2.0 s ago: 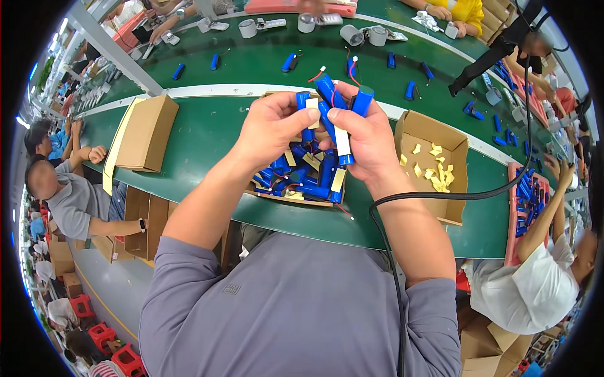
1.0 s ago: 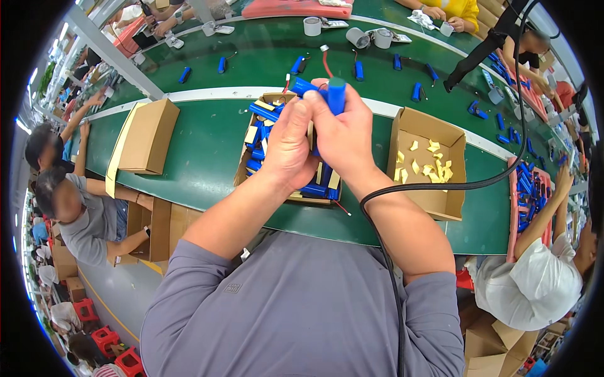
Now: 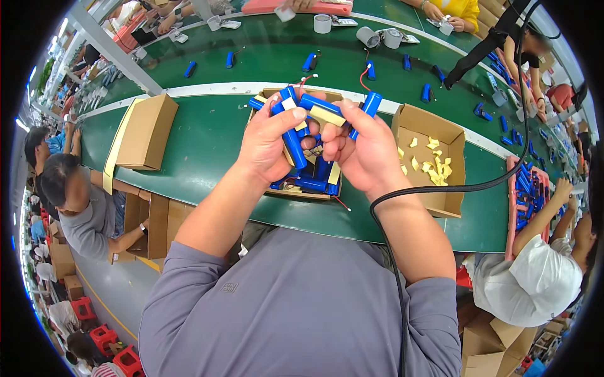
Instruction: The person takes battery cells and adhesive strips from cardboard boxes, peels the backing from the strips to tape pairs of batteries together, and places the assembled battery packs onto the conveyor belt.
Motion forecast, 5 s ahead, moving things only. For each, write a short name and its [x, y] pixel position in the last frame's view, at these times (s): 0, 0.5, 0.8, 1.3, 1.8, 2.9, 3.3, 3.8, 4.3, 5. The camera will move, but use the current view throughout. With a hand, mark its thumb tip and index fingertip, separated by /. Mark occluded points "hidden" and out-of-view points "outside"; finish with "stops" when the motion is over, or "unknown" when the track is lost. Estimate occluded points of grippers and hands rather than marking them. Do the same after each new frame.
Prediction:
blue battery cell with wire: [322, 110] [323, 123] [339, 120] [358, 128] [359, 112] [423, 79] stops
blue battery cell with wire: [366, 113] [379, 125] [386, 138] [408, 134] [451, 142] [397, 127] [386, 137] [389, 141] [385, 130] [367, 86]
blue battery cell with wire: [293, 146] [300, 147] [305, 145] [314, 142] [322, 139] hidden hidden hidden hidden [297, 135]
blue battery cell with wire: [293, 108] [298, 102] [315, 108] [334, 121] [323, 91] [353, 105] [342, 112] [347, 118] [333, 109] [298, 93]
blue battery cell with wire: hidden [284, 113] [298, 120] [314, 130] [307, 98] [336, 110] [322, 118] [327, 123] [314, 116] [283, 96]
left hand: [303, 109]/[305, 95] [316, 115]/[311, 94] [337, 126]/[328, 107] [351, 139]/[346, 117] [346, 103]/[336, 87] [377, 123]/[366, 106] [357, 134]/[353, 115] [362, 141]/[352, 127] [355, 136]/[352, 109] [315, 96]/[313, 89]
right hand: [346, 103]/[328, 110] [342, 117]/[341, 117] [351, 129]/[358, 123] [369, 134]/[380, 136] [434, 147]/[435, 148] [376, 136]/[385, 115] [385, 139]/[385, 119] [381, 139]/[382, 119] [410, 129]/[407, 117] [369, 110]/[373, 93]

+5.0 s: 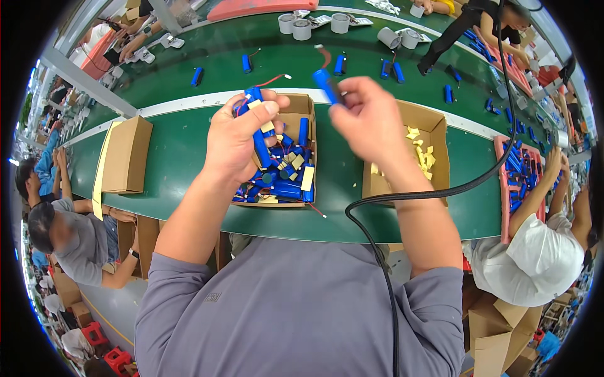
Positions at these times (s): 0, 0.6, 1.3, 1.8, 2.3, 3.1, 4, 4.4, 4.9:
blue battery cell with wire: [327, 87] [419, 90] stops
blue battery cell with wire: [261, 147] [247, 131] [235, 115] [243, 117] hidden hidden hidden [277, 172] [276, 151]
blue battery cell with wire: [257, 104] [244, 83] [236, 88] [240, 90] [307, 120] [287, 119] [295, 132] [272, 115] [273, 104]
blue battery cell with wire: [242, 108] hidden hidden hidden [287, 130] [270, 124] [273, 142] [254, 127] [257, 109]
blue battery cell with wire: hidden hidden [295, 190] [289, 203] [320, 154] [307, 149] [317, 152] [310, 145] [318, 111]
left hand: [274, 104]/[272, 96] [242, 65]/[256, 65] [218, 60]/[231, 63] [224, 63]/[237, 64] [325, 145]/[313, 126] [307, 130]/[304, 109] [318, 158]/[310, 130] [297, 137]/[294, 108] [289, 107]/[288, 99]
right hand: [337, 109]/[341, 89] [287, 167]/[276, 146] [297, 139]/[294, 143] [287, 151]/[286, 165] [326, 88]/[321, 104] [330, 125]/[336, 101] [335, 139]/[333, 115] [428, 148]/[427, 145] [321, 130]/[328, 100]

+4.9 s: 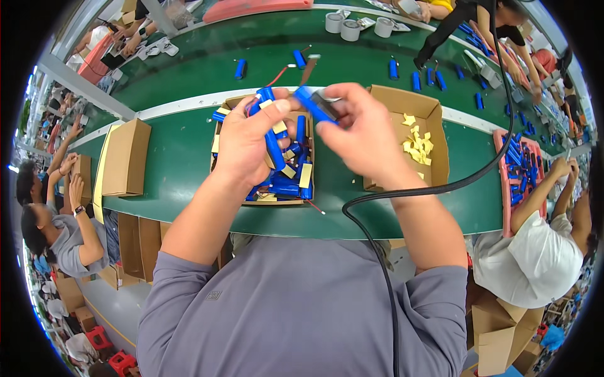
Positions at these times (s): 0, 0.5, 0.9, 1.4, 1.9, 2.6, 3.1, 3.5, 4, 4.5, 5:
blue battery cell with wire: [274, 148] [250, 120] [258, 137] [292, 123] [304, 126] [319, 130] [337, 92] [410, 62] stops
blue battery cell with wire: [270, 102] [263, 97] [263, 96] [270, 109] [280, 122] [281, 114] [290, 117] [290, 117] [313, 126] [314, 145] [312, 135]
blue battery cell with wire: [254, 107] [258, 113] [261, 117] [266, 123] [266, 133] [267, 125] [278, 131] [277, 133] [281, 130] [281, 145] [270, 138]
blue battery cell with wire: [314, 107] [423, 83] stops
left hand: [286, 104]/[285, 97] [254, 75]/[256, 85] [238, 77]/[265, 80] [283, 113]/[289, 100] [305, 133]/[300, 113] [303, 121]/[299, 104] [295, 103]/[301, 102] [285, 102]/[297, 100] [315, 129]/[315, 114] [325, 164]/[314, 144] [310, 145]/[311, 118]
right hand: [318, 127]/[325, 97] [271, 154]/[280, 125] [296, 141]/[288, 135] [327, 122]/[314, 116] [325, 130]/[327, 107] [437, 127]/[434, 116] [338, 118]/[341, 90] [369, 73]/[370, 66] [324, 148]/[325, 116] [336, 153]/[334, 121] [405, 125]/[401, 120]

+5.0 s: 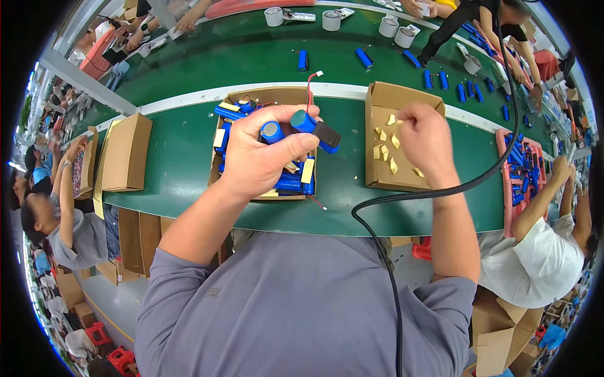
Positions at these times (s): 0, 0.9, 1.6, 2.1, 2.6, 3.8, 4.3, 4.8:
blue battery cell with wire: [314, 129] [318, 68] [422, 81] stops
blue battery cell with wire: [272, 133] [268, 118] [291, 118] [300, 127] [319, 124] [374, 67] stops
blue battery cell with wire: hidden hidden hidden hidden hidden hidden [285, 109] [304, 99]
blue battery cell with wire: hidden hidden hidden hidden hidden hidden [270, 106] [281, 115]
left hand: [312, 140]/[313, 112] [276, 88]/[288, 91] [298, 121]/[291, 96] [308, 142]/[300, 117] [311, 123]/[305, 103] [264, 157]/[277, 137] [275, 126]/[277, 107] [316, 126]/[305, 106]
right hand: [407, 121]/[403, 117] [326, 85]/[338, 65] [312, 121]/[314, 97] [322, 123]/[320, 101] [376, 128]/[379, 111] [379, 105]/[383, 91] [373, 117]/[375, 105] [312, 101]/[317, 88]

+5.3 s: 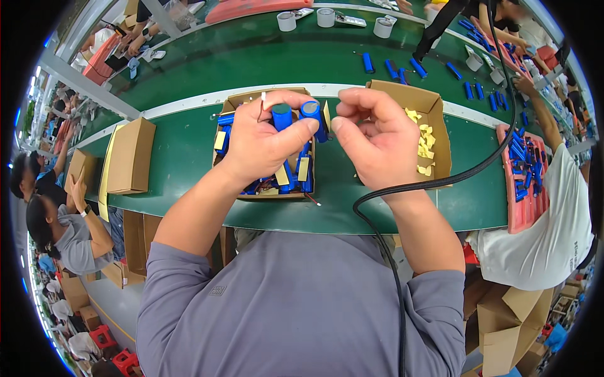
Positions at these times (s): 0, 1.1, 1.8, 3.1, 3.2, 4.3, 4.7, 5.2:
blue battery cell with wire: [314, 119] [316, 45] [358, 58] [358, 58] [358, 58] [358, 58] [358, 58] [384, 56]
blue battery cell with wire: [282, 118] [290, 43] [289, 84] [322, 153] [322, 150] [294, 129] hidden hidden
blue battery cell with wire: [284, 175] [295, 79] [323, 116] [352, 144] [352, 142] [359, 99] [363, 60] hidden
blue battery cell with wire: [418, 68] [418, 68] [418, 68] [418, 68] [418, 68] [418, 68] [418, 68] [469, 55]
left hand: [312, 125]/[312, 110] [311, 35]/[306, 34] [277, 36]/[287, 51] [352, 151]/[353, 133] [352, 152]/[353, 132] [310, 124]/[305, 109] [314, 157]/[312, 135] [365, 62]/[354, 50]
right hand: [338, 121]/[340, 99] [422, 130]/[425, 124] [324, 135]/[332, 109] [371, 141]/[373, 124] [373, 139]/[375, 122] [366, 113]/[369, 90] [370, 53]/[370, 51] [450, 70]/[450, 70]

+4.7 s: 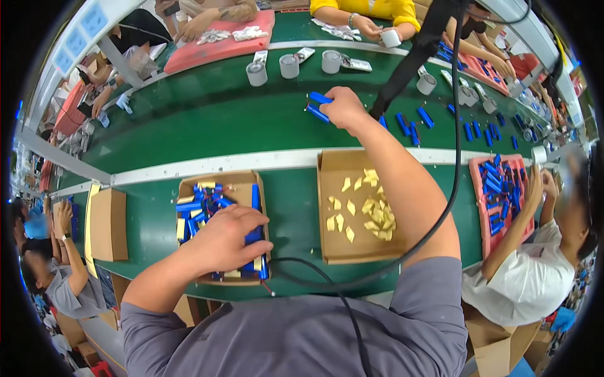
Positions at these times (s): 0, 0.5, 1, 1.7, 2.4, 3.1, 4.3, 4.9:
blue battery cell with wire: [414, 134] [414, 134] [399, 128] [375, 121] hidden hidden hidden hidden
blue battery cell with wire: [402, 123] [402, 123] [402, 123] [368, 106] hidden hidden hidden hidden
blue battery cell with wire: [468, 132] [468, 132] [468, 132] [468, 132] [468, 132] [468, 132] hidden [463, 117]
blue battery cell with wire: [320, 98] [312, 125] hidden hidden hidden hidden hidden hidden
blue battery cell with wire: [426, 117] [428, 98] [419, 106] [392, 95] [477, 66] hidden hidden hidden
blue battery cell with wire: [382, 122] [382, 122] [382, 122] [357, 105] hidden hidden hidden hidden
left hand: [266, 243]/[263, 220] [322, 112]/[311, 99] [316, 119]/[307, 109] [348, 116]/[353, 104] [436, 46]/[428, 58] [359, 143]/[361, 131] [393, 138]/[392, 138] [373, 144]/[370, 146]
right hand: [324, 107]/[325, 102] [415, 107]/[415, 106] [402, 116]/[405, 119] [366, 107]/[366, 108] [459, 71]/[458, 71] [414, 107]/[419, 99] [476, 126]/[486, 128] [465, 104]/[463, 101]

